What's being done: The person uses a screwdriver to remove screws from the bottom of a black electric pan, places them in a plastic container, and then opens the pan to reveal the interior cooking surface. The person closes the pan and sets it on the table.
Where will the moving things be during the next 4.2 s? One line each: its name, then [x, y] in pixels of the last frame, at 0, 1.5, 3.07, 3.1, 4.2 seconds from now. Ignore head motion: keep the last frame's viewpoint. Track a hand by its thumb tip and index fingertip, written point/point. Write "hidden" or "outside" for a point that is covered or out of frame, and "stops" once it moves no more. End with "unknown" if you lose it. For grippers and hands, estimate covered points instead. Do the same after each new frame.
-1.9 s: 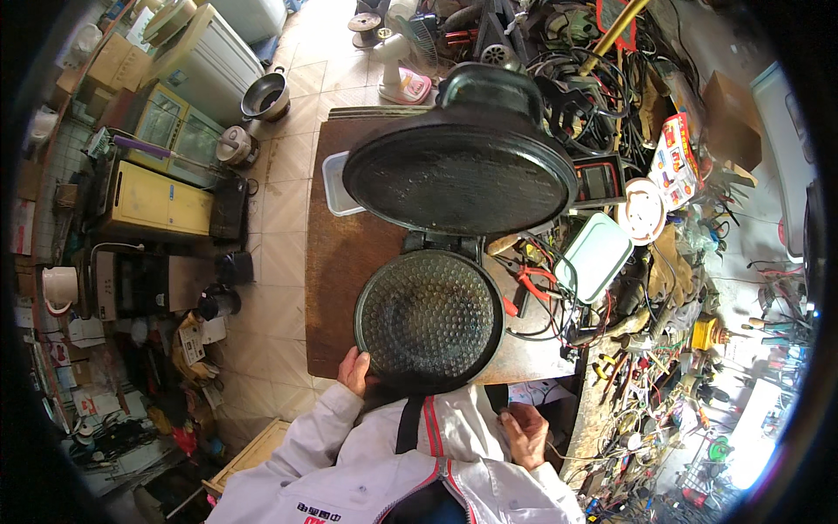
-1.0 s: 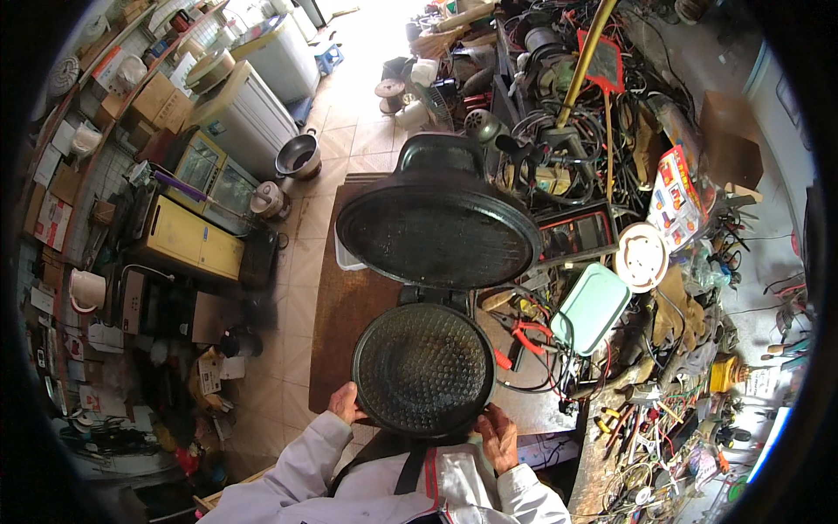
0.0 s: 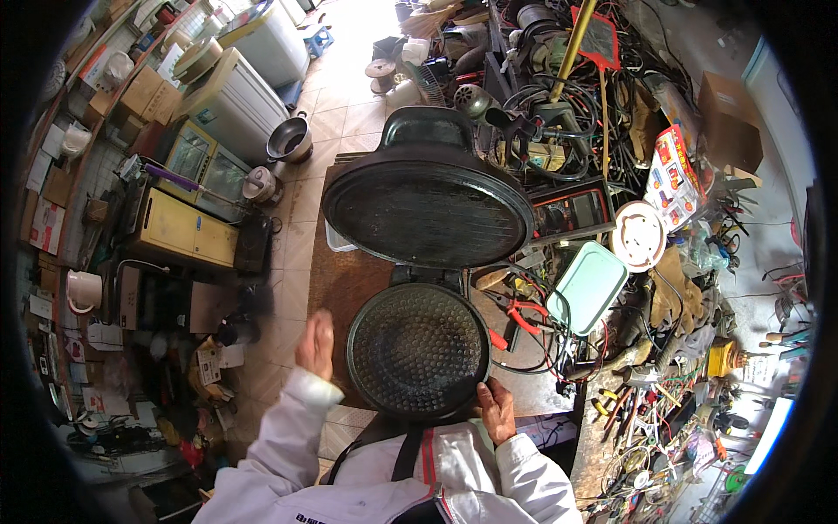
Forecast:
black electric pan: [419, 334] [412, 350] [390, 353] stops
black power plug with cord: hidden [471, 262] [452, 269] [451, 268] [521, 166]
left hand: [328, 328]/[324, 313] [360, 425]/[325, 350] [335, 356]/[330, 334] [335, 357]/[330, 334] [338, 364]/[332, 339]
right hand: [483, 385]/[475, 380] [485, 385]/[473, 379] [452, 289]/[468, 283] [450, 283]/[467, 277] [521, 182]/[538, 179]

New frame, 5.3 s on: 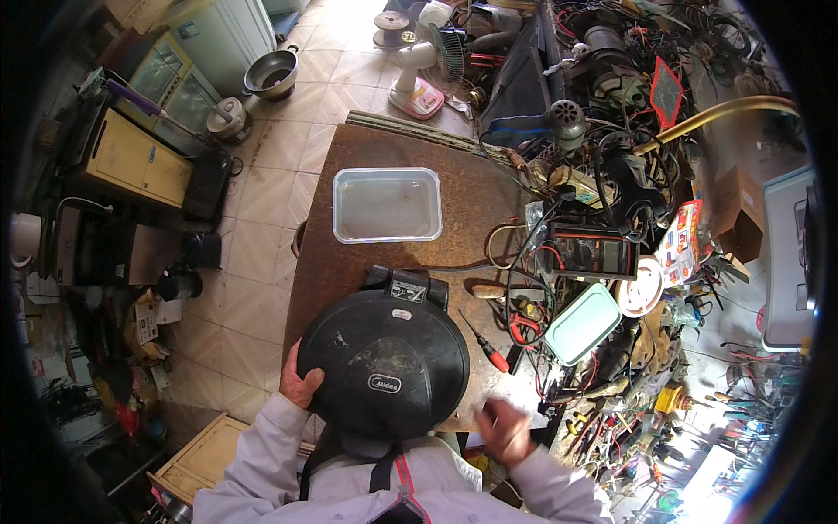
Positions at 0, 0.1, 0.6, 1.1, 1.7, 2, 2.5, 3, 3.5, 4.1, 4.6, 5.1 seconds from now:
black electric pan: [384, 365] [381, 365] [338, 362] hidden hidden hidden hidden hidden hidden [360, 309] [376, 316] [372, 378]
left hand: [317, 371]/[309, 338] [311, 368]/[307, 341] [267, 355]/[286, 330] unknown
right hand: [473, 408]/[487, 406] [451, 448]/[463, 439] [465, 338]/[466, 313] [437, 326]/[445, 290] [432, 328]/[446, 289] [431, 329]/[445, 288] [430, 329]/[438, 293] [435, 327]/[448, 289] [445, 316]/[451, 282] [482, 392]/[489, 382] [500, 401]/[509, 389] [462, 441]/[467, 436]

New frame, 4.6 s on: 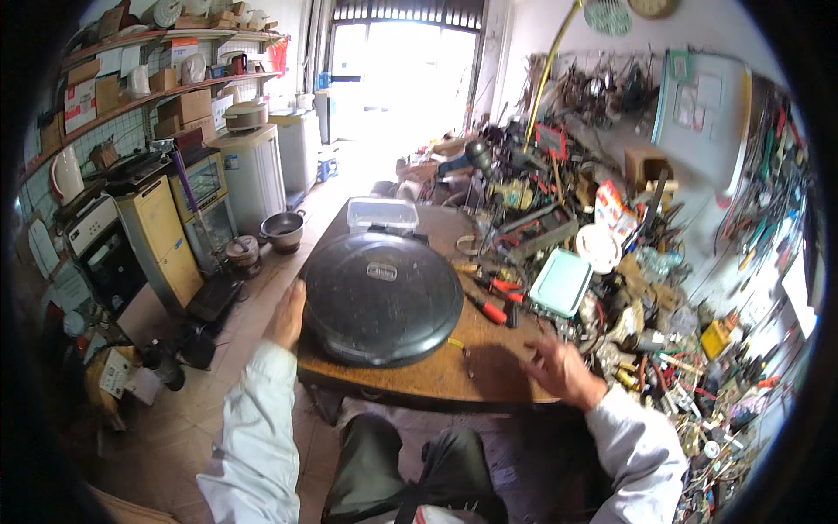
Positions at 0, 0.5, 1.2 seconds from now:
left hand: [300, 283]/[300, 277] [313, 299]/[311, 285] [303, 303]/[303, 280]
right hand: [524, 367]/[527, 350] [502, 470]/[504, 450] outside

